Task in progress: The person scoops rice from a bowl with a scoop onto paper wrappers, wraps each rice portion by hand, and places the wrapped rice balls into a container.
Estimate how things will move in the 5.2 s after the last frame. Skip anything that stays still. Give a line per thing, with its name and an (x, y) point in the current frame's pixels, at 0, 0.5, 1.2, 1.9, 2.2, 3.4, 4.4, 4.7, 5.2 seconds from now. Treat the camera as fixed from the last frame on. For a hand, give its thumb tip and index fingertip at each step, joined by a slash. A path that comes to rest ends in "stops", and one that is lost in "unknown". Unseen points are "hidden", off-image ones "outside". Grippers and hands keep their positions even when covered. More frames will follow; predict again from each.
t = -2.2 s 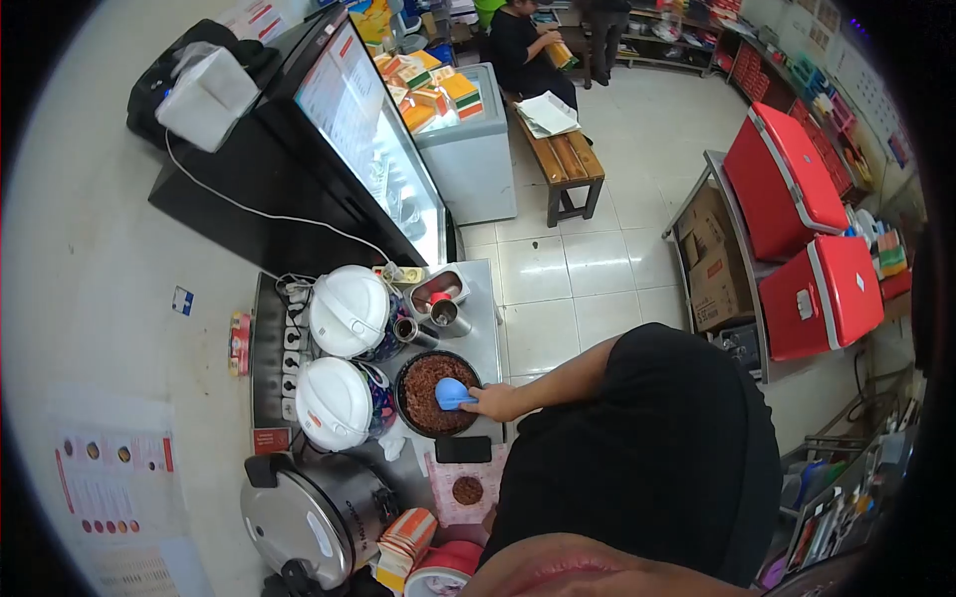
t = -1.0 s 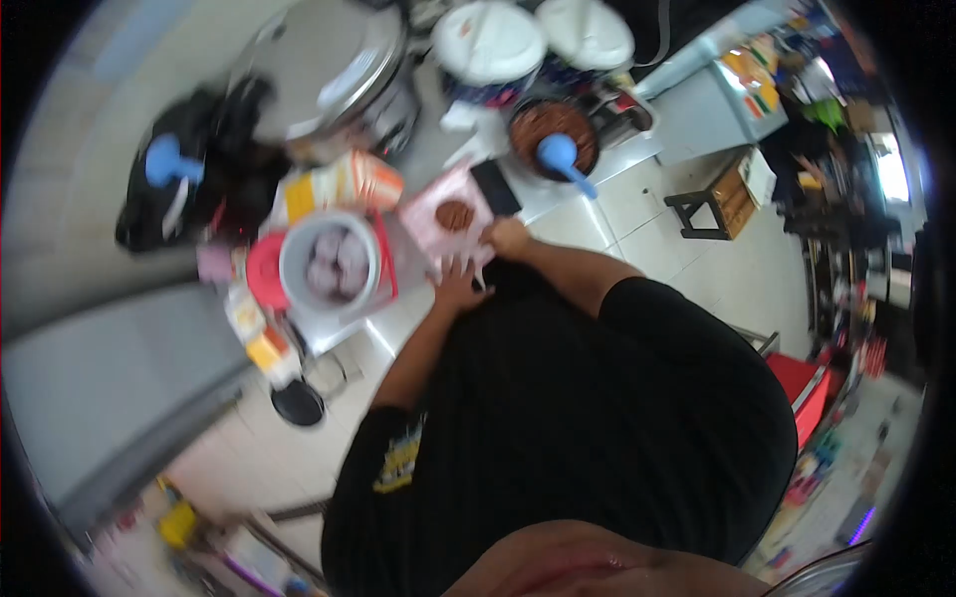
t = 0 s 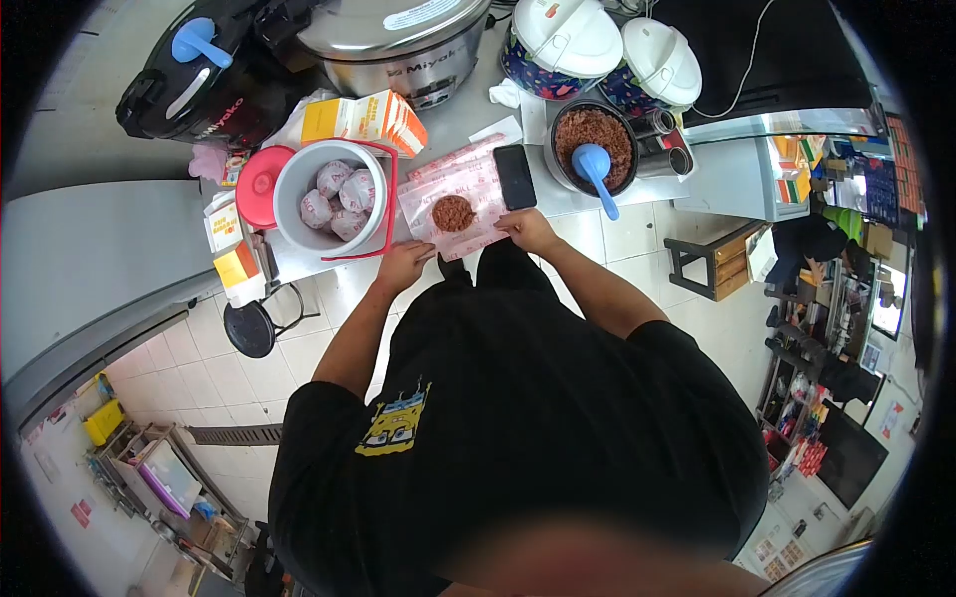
pink printed paper wrapper: (454, 213) (450, 208) (445, 205) (464, 212) (470, 222) (455, 220) (455, 194) (455, 193) (362, 231)
left hand: (427, 255)/(434, 243) (417, 216)/(410, 216) (464, 239)/(460, 213) (462, 222)/(465, 210) (455, 240)/(459, 223) (438, 233)/(438, 212) (448, 209)/(441, 205) (456, 221)/(441, 186) (372, 244)/(350, 241)
right hand: (507, 225)/(497, 222) (488, 196)/(494, 196) (460, 178)/(451, 160) (467, 219)/(463, 215) (488, 235)/(480, 219) (475, 225)/(472, 209) (458, 196)/(463, 172) (450, 197)/(451, 182) (367, 223)/(355, 201)

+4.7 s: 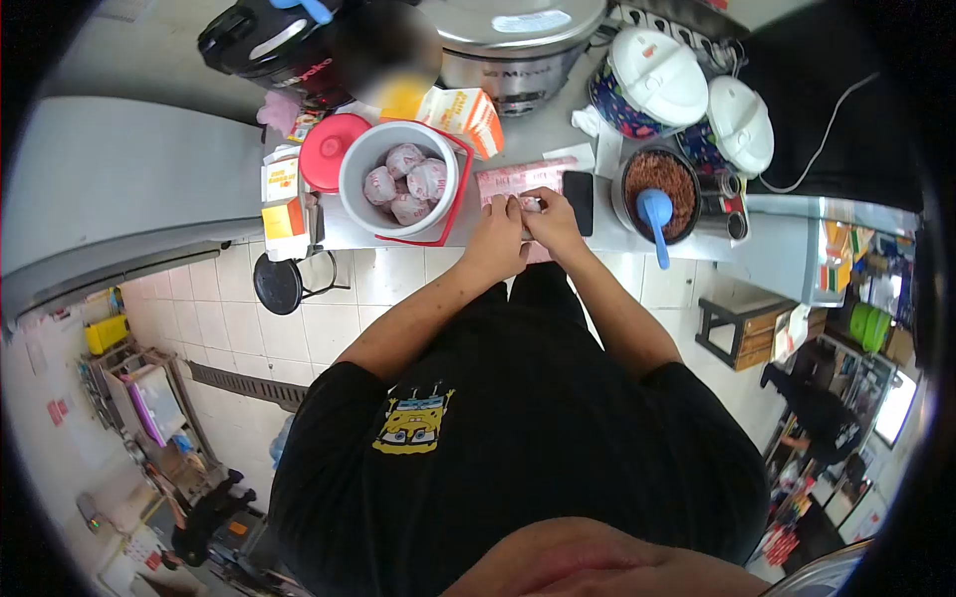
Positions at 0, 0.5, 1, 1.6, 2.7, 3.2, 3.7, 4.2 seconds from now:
blue plastic scoop: (654, 212) (654, 212) (654, 212) (654, 212) (676, 177) (653, 192) (649, 196) (637, 199)
pink printed paper wrapper: (524, 206) (427, 221) (399, 210) hidden (416, 201) stops
black smartphone: (578, 201) (578, 201) (578, 201) (577, 202) (602, 220) stops
left hand: (519, 234)/(513, 196) (435, 235)/(414, 227) (379, 227)/(367, 218) (416, 197)/(395, 183) (611, 179)/(604, 165) (627, 183)/(623, 173) (626, 184)/(621, 183) (627, 183)/(625, 180)
right hand: (517, 209)/(520, 194) (437, 214)/(428, 189) (401, 212)/(384, 199) (568, 172)/(580, 152) (692, 196)/(699, 192) (679, 216)/(681, 201) (664, 218)/(663, 218) (671, 219)/(665, 219)

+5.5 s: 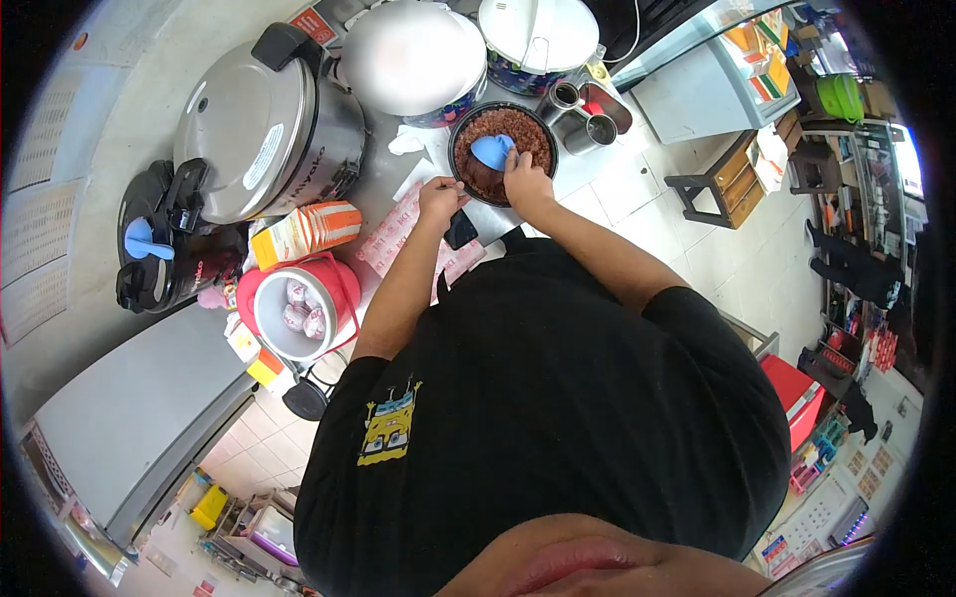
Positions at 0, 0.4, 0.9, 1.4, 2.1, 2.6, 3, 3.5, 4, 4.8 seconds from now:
blue plastic scoop: (493, 152) (485, 175) (478, 178) (490, 162) (502, 159) (483, 175) (486, 174) (477, 171) (482, 168) (481, 176)
right hand: (515, 169)/(516, 147) (511, 184)/(514, 180) (505, 186)/(505, 182) (520, 159)/(519, 160) (522, 172)/(527, 159) (513, 176)/(512, 173) (523, 171)/(515, 169) (504, 181)/(502, 180) (523, 165)/(514, 163) (516, 170)/(513, 170)

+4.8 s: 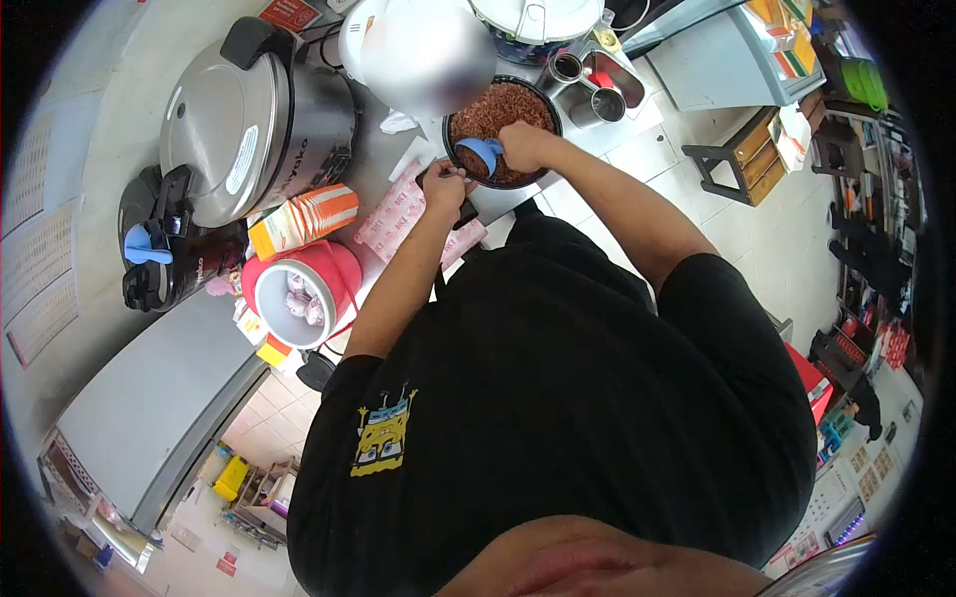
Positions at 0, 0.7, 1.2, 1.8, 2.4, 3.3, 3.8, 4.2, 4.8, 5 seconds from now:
blue plastic scoop: (478, 155) (498, 129) (440, 197) (416, 224) (414, 222) (497, 155) stops
pink printed paper wrapper: (405, 218) (405, 218) (405, 218) (405, 218) (405, 218) (414, 225) (410, 235) (410, 232) (409, 235) (406, 239)
round portion of brown rice: (471, 160) (492, 130) (434, 202) hidden hidden (411, 223) stops
left hand: (465, 168)/(457, 161) (405, 239)/(375, 263) (403, 243)/(387, 251) (394, 259)/(364, 255) (410, 261)/(384, 253) (409, 261)/(409, 266) (400, 259)/(406, 262) (449, 289)/(422, 259) (392, 276)/(389, 262) (391, 286)/(394, 277)
right hand: (513, 151)/(511, 149) (536, 137)/(524, 132) (460, 202)/(453, 195) (446, 261)/(415, 247) (446, 249)/(418, 236) (451, 240)/(452, 202) (442, 272)/(422, 247) (445, 258)/(437, 258) (448, 254)/(443, 250) (449, 251)/(446, 249)

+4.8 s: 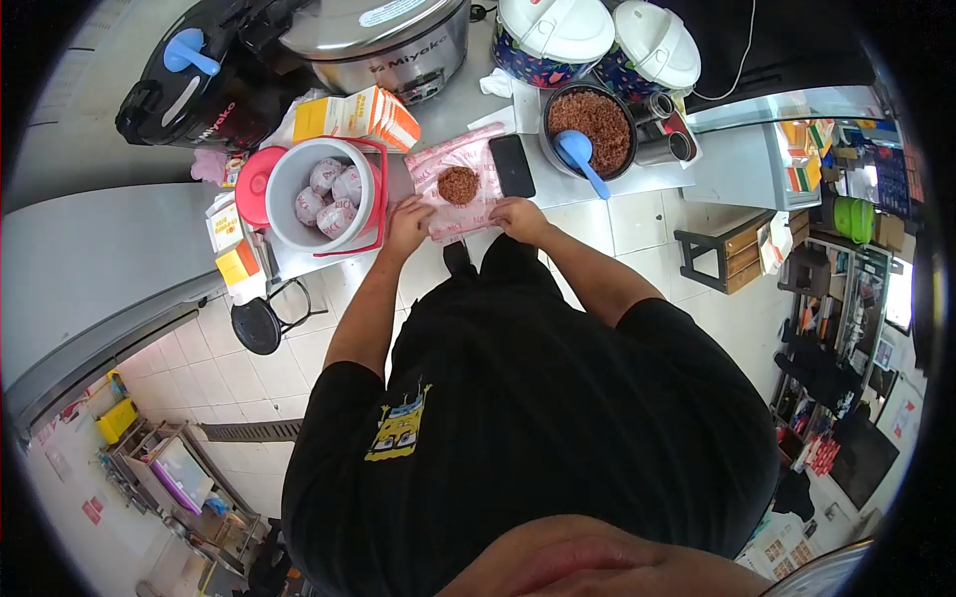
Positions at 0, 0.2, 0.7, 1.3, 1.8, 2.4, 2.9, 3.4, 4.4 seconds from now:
left hand: (427, 219)/(434, 202) (419, 230)/(429, 221) (410, 204)/(415, 205) (475, 234)/(463, 201) (474, 227)/(460, 196) (474, 234)/(464, 201) stops
right hand: (498, 217)/(493, 213) (501, 214)/(498, 212) (482, 182)/(484, 181) (468, 170)/(460, 154) (449, 163)/(448, 161) (482, 155)/(472, 147) (494, 170)/(490, 153) (484, 163)/(484, 149) (460, 160)/(453, 137)

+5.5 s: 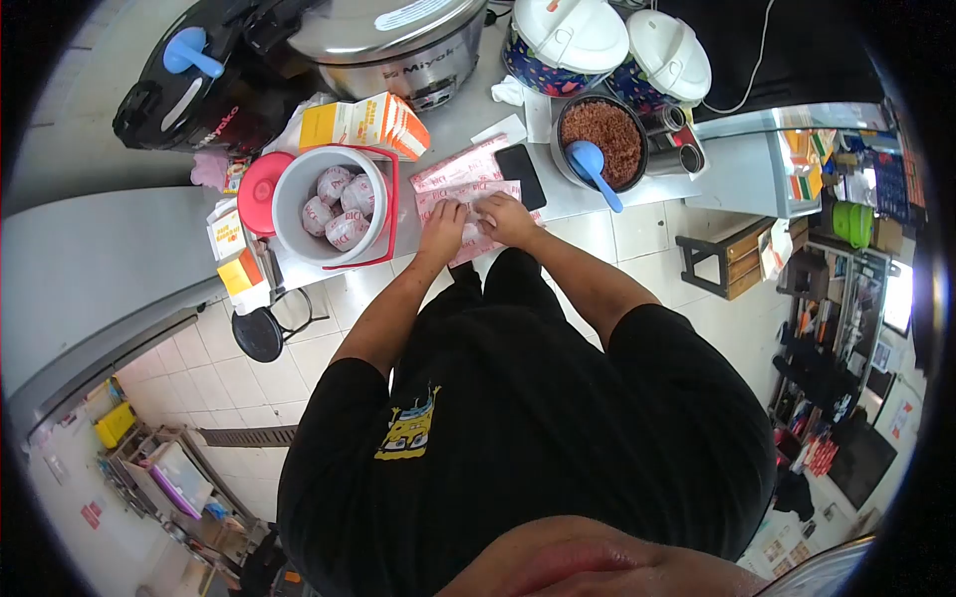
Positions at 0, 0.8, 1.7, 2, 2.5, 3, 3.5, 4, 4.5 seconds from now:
pink printed paper wrapper: (469, 219) (466, 199) (456, 195) (454, 206) (467, 197) (542, 163) (605, 227) (518, 231) (429, 248)
left hand: (460, 219)/(465, 202) (435, 184)/(434, 176) (447, 191)/(439, 190) (458, 202)/(447, 208) (461, 201)/(452, 190) (555, 193)/(549, 154) (635, 247)/(666, 209) (532, 242)/(513, 193) (421, 262)/(412, 218)
right hand: (487, 218)/(479, 207) (494, 184)/(495, 175) (476, 189)/(486, 188) (467, 215)/(469, 209) (477, 200)/(474, 178) (585, 166)/(570, 148) (577, 213)/(562, 186) (507, 216)/(492, 207) (415, 239)/(401, 220)

